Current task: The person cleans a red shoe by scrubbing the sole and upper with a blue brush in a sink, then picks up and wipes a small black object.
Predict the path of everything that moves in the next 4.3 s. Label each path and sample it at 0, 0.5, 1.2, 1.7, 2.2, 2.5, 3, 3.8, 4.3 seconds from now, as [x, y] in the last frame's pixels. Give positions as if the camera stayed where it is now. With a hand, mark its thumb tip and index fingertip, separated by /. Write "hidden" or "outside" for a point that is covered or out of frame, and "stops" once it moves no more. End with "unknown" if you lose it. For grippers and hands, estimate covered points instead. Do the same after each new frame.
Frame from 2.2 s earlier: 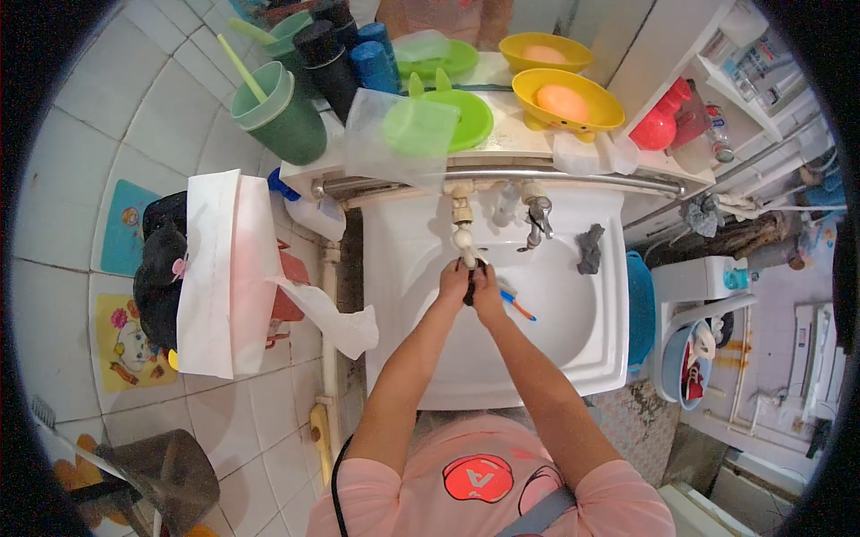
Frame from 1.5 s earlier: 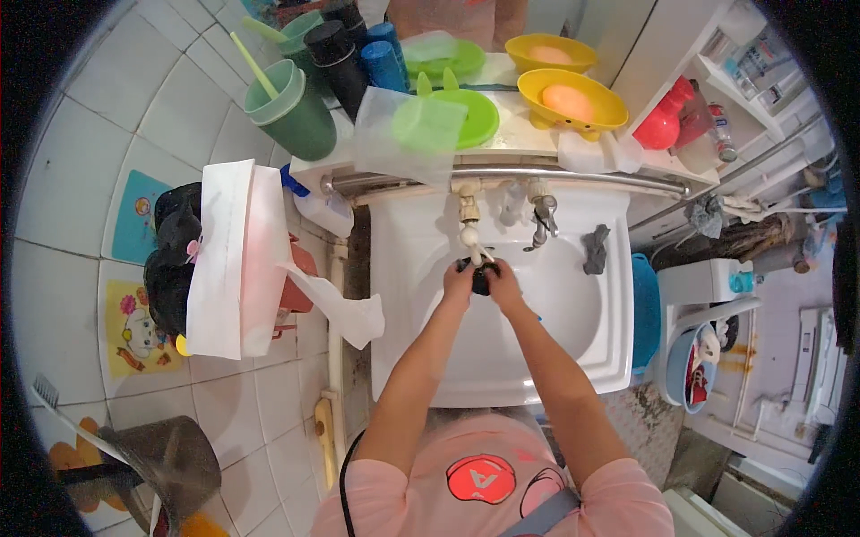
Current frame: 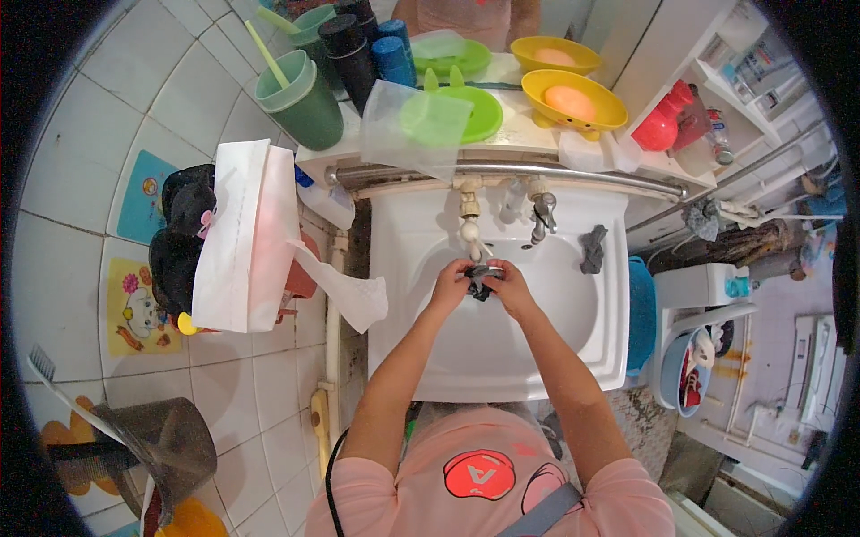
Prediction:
black sock with grey trim: [480, 281] [484, 282] [484, 271] [478, 273] [468, 283] [474, 283] [492, 267] [490, 275] [480, 272]
left hand: [468, 276]/[472, 265] [481, 276]/[480, 269] [472, 264]/[473, 264] [471, 289]/[466, 279] [462, 258]/[463, 259] [462, 257]/[463, 265] [476, 287]/[468, 278] [472, 257]/[479, 267] [472, 254]/[485, 256]
right hand: [487, 279]/[485, 266] [487, 267]/[486, 263] [484, 266]/[490, 263] [500, 258]/[497, 256] [473, 277]/[476, 273] [479, 268]/[481, 269] [517, 251]/[513, 256] [494, 277]/[497, 267] [477, 271]/[494, 249]

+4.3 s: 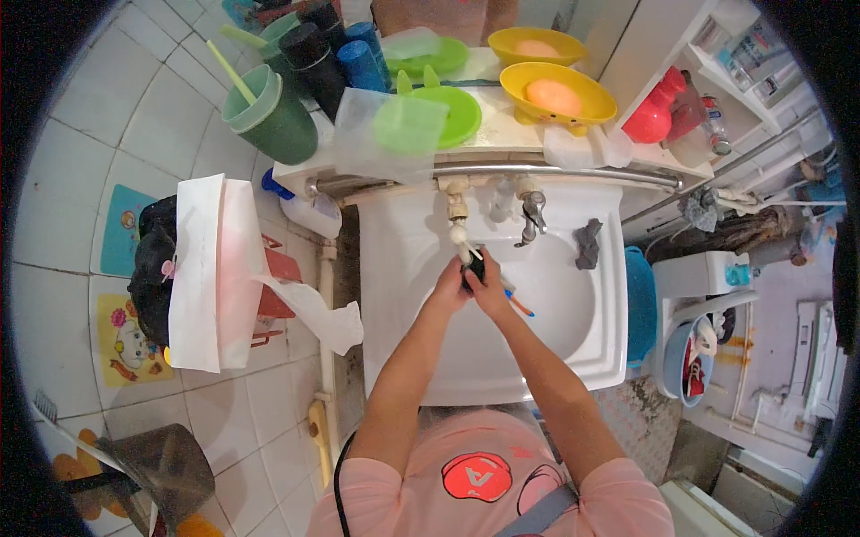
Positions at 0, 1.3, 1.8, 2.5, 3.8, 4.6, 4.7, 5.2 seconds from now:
black sock with grey trim: [473, 273] [484, 277] [458, 274] [465, 282] [530, 301] [547, 299] [558, 298] [579, 301]
left hand: [464, 255]/[477, 256] [478, 266]/[479, 268] [449, 252]/[464, 259] [465, 269]/[467, 268] [526, 303]/[526, 295] [544, 317]/[541, 273] [557, 315]/[552, 276] [563, 289]/[559, 274]
right hand: [470, 272]/[486, 249] [476, 286]/[485, 259] [472, 281]/[470, 270] [476, 270]/[482, 248] [534, 312]/[539, 301] [549, 322]/[564, 290] [564, 316]/[574, 291] [584, 313]/[591, 303]

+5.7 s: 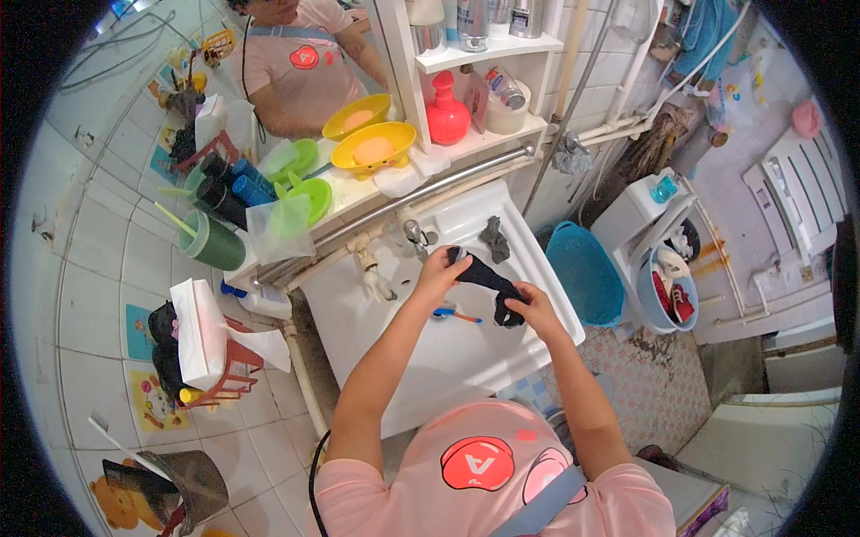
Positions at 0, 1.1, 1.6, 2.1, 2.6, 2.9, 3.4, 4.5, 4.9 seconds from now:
black sock with grey trim: [489, 278] [512, 297] [501, 277] [493, 274] [504, 285] [513, 258] [519, 255] [506, 236] [495, 249]
black sock with grey trim: hidden [487, 290] [461, 316] [468, 307] [464, 312] [482, 302] [500, 284] [489, 266] [478, 280]
left hand: [468, 260]/[463, 251] [477, 285]/[477, 280] [477, 267]/[479, 285] [495, 277]/[490, 250] [495, 287]/[494, 262] [509, 273]/[498, 240] [510, 246]/[503, 234] [494, 221]/[491, 216] [477, 218]/[478, 213]
right hand: [507, 303]/[509, 288] [509, 294]/[512, 290] [507, 293]/[504, 282] [504, 299]/[503, 290] [514, 287]/[513, 287] [523, 260]/[524, 262] [528, 242]/[535, 238] [529, 230]/[525, 218] [523, 270]/[518, 272]

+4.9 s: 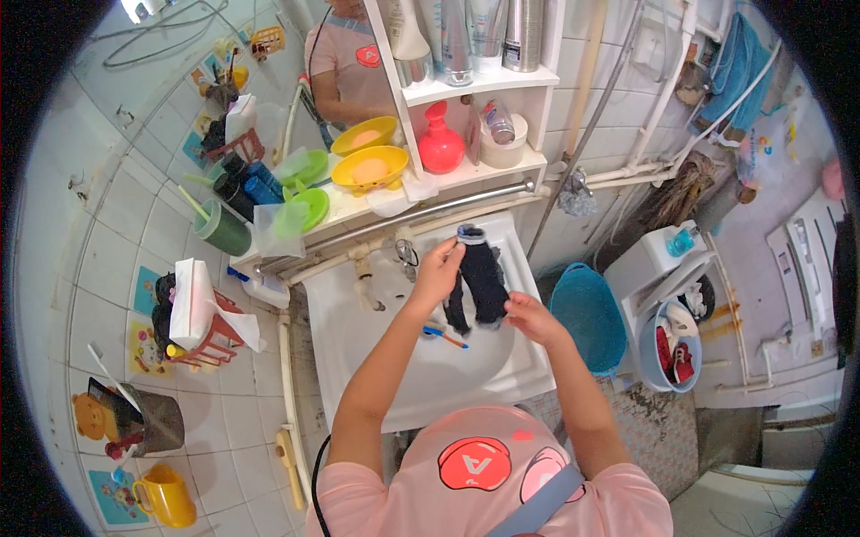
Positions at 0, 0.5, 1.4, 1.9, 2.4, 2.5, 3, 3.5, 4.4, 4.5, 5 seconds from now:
black sock with grey trim: [484, 279] [511, 298] [494, 264] [478, 202] [487, 211] stops
black sock with grey trim: [456, 306] [439, 336] [468, 300] [475, 261] [480, 262] [477, 263] [470, 253] [481, 256] [517, 290] [508, 292] [481, 300]
left hand: [464, 247]/[469, 242] [481, 297]/[473, 282] [487, 262]/[482, 256] [475, 221]/[470, 216] [478, 222]/[473, 222] [479, 219]/[474, 219] [470, 198]/[465, 198] [465, 222]/[470, 221] [484, 314]/[486, 282] [490, 311]/[492, 283] [474, 273]/[480, 273]
right hand: [506, 304]/[502, 306] [512, 287]/[511, 278] [517, 254]/[521, 245] [486, 218]/[482, 187] [508, 225]/[518, 200] [509, 225]/[519, 204] [507, 198]/[516, 200] [488, 271]/[489, 262] [517, 268]/[514, 268] [516, 270]/[511, 271] [498, 275]/[501, 256]

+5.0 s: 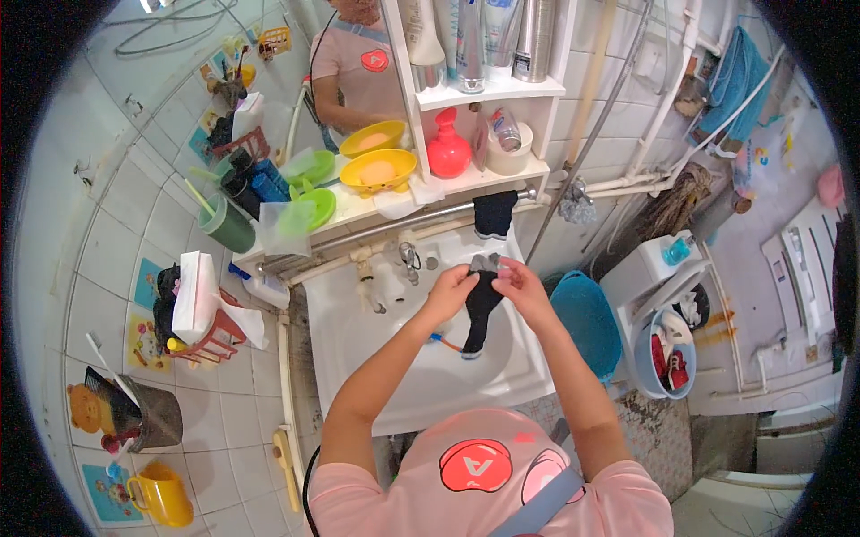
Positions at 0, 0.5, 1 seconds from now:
black sock with grey trim: [481, 303] [483, 282] [472, 269]
left hand: [475, 277]/[480, 277] [472, 267]/[474, 270] [449, 227]/[456, 238]
right hand: [498, 279]/[500, 261] [505, 262]/[506, 260] [491, 271]/[487, 253]

